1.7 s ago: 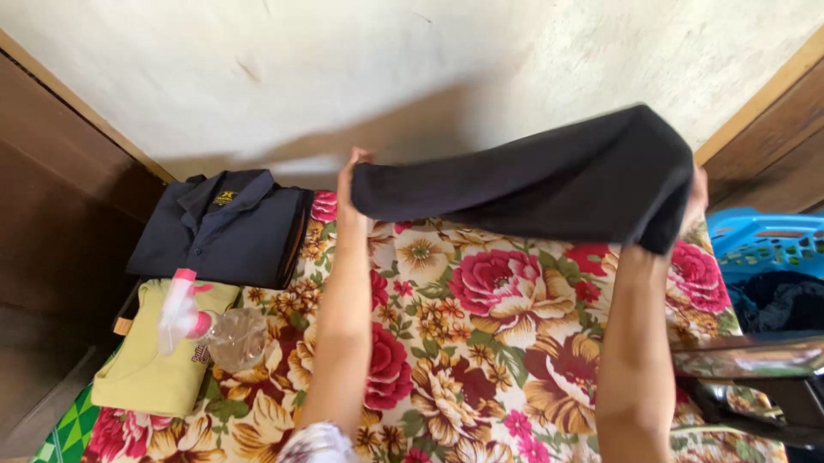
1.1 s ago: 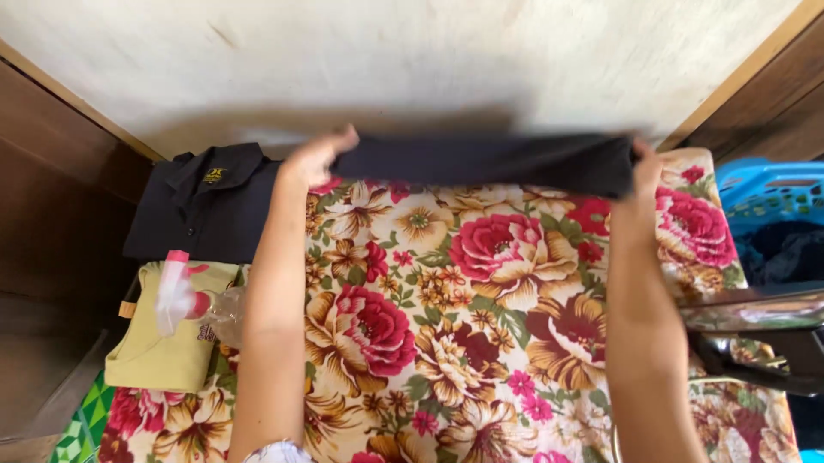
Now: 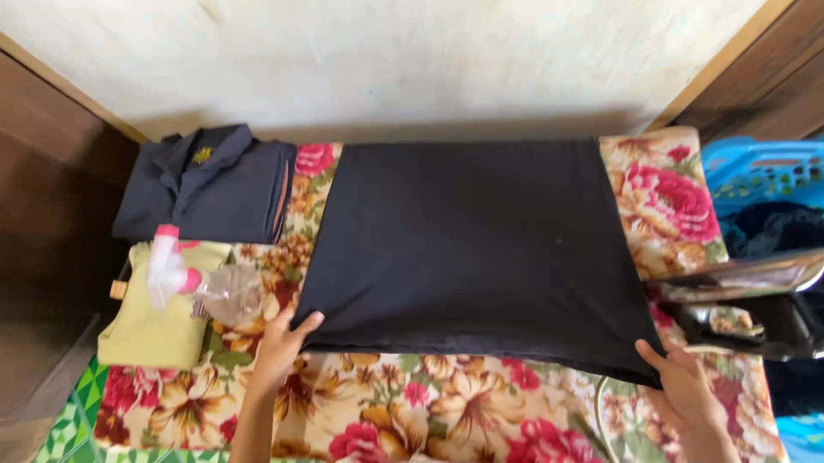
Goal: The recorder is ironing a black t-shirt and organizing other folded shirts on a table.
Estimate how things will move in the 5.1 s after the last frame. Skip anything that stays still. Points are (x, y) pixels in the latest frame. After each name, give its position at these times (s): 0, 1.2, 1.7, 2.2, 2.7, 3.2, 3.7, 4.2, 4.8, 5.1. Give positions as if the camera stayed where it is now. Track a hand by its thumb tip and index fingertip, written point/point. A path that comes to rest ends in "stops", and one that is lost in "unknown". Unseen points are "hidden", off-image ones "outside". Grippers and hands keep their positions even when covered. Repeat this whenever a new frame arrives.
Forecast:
black and silver clothes iron: (744, 306) (682, 293) (607, 252) (591, 156) (589, 246) (581, 310) (555, 161) (528, 229) (515, 344) (511, 346)
left hand: (313, 311)/(315, 309) (508, 369)/(519, 359) (539, 345)/(545, 329) (537, 357)/(558, 324) (522, 301)/(521, 268) (526, 309)/(521, 270) (547, 379)/(553, 336) (426, 224)/(422, 208) (302, 313)/(283, 321) (289, 314)/(283, 319)
right hand: (647, 338)/(641, 322) (702, 296)/(707, 290) (611, 226)/(631, 221) (590, 121)/(594, 132) (590, 225)/(594, 235) (586, 293)/(593, 300) (557, 123)/(563, 134) (527, 212)/(534, 220) (532, 362)/(537, 351) (519, 361)/(520, 342)

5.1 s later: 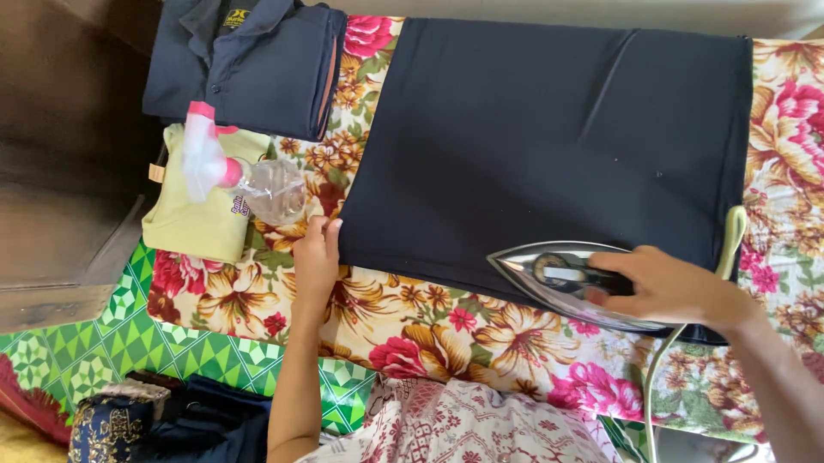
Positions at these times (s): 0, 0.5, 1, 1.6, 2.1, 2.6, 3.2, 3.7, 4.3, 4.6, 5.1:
black and silver clothes iron: (582, 283) (419, 254) (582, 261) (491, 251) (484, 106) (445, 144) (466, 36) (458, 112) (415, 187) (427, 162) (493, 95)
left hand: (336, 220)/(329, 225) (330, 217)/(324, 222) (334, 219)/(324, 225) (336, 217)/(332, 220) (349, 217)/(338, 227) (365, 200)/(347, 201) (360, 203)/(367, 201) (367, 248)/(363, 203) (365, 256)/(346, 225) (367, 253)/(344, 237) (456, 299)/(462, 266)
right hand: (585, 298)/(586, 279) (421, 264)/(420, 244) (593, 262)/(599, 248) (503, 261)/(502, 250) (499, 103)/(504, 83) (417, 147)/(451, 117) (431, 21)/outside (431, 114)/(461, 78) (404, 205)/(417, 170) (408, 175)/(433, 143) (465, 92)/(498, 79)

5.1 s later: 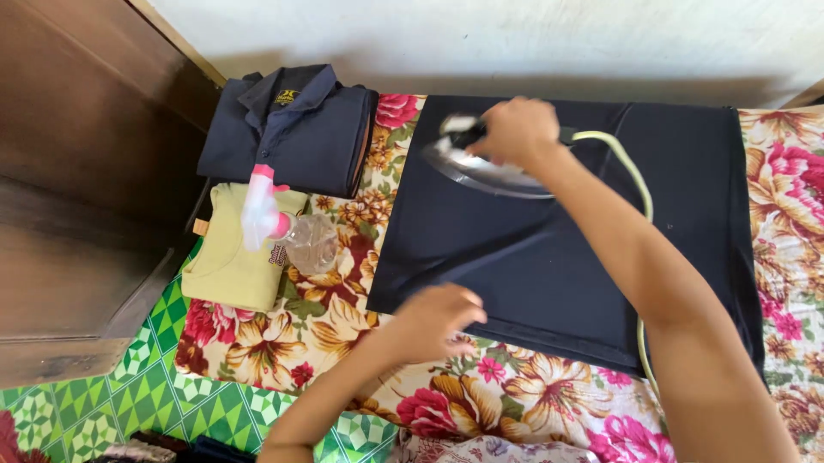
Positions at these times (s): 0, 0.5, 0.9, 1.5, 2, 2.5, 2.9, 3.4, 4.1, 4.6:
black and silver clothes iron: (492, 162) (548, 165) (520, 278) (472, 290) (489, 222) (485, 122) (517, 161) (605, 278) (631, 191) (670, 217)
left hand: (469, 350)/(473, 317) (486, 340)/(485, 337) (449, 286)/(437, 275) (378, 260)/(368, 262) (375, 253)/(362, 256) (452, 251)/(439, 220) (452, 252)/(440, 219) (451, 238)/(439, 207) (433, 181)/(415, 158) (431, 180)/(414, 158)
right hand: (467, 160)/(495, 148) (523, 159)/(553, 135) (507, 292)/(531, 262) (457, 308)/(485, 283) (469, 211)/(494, 194) (464, 106)/(491, 90) (497, 139)/(530, 131) (603, 260)/(616, 263) (633, 146)/(643, 164) (672, 171)/(681, 196)

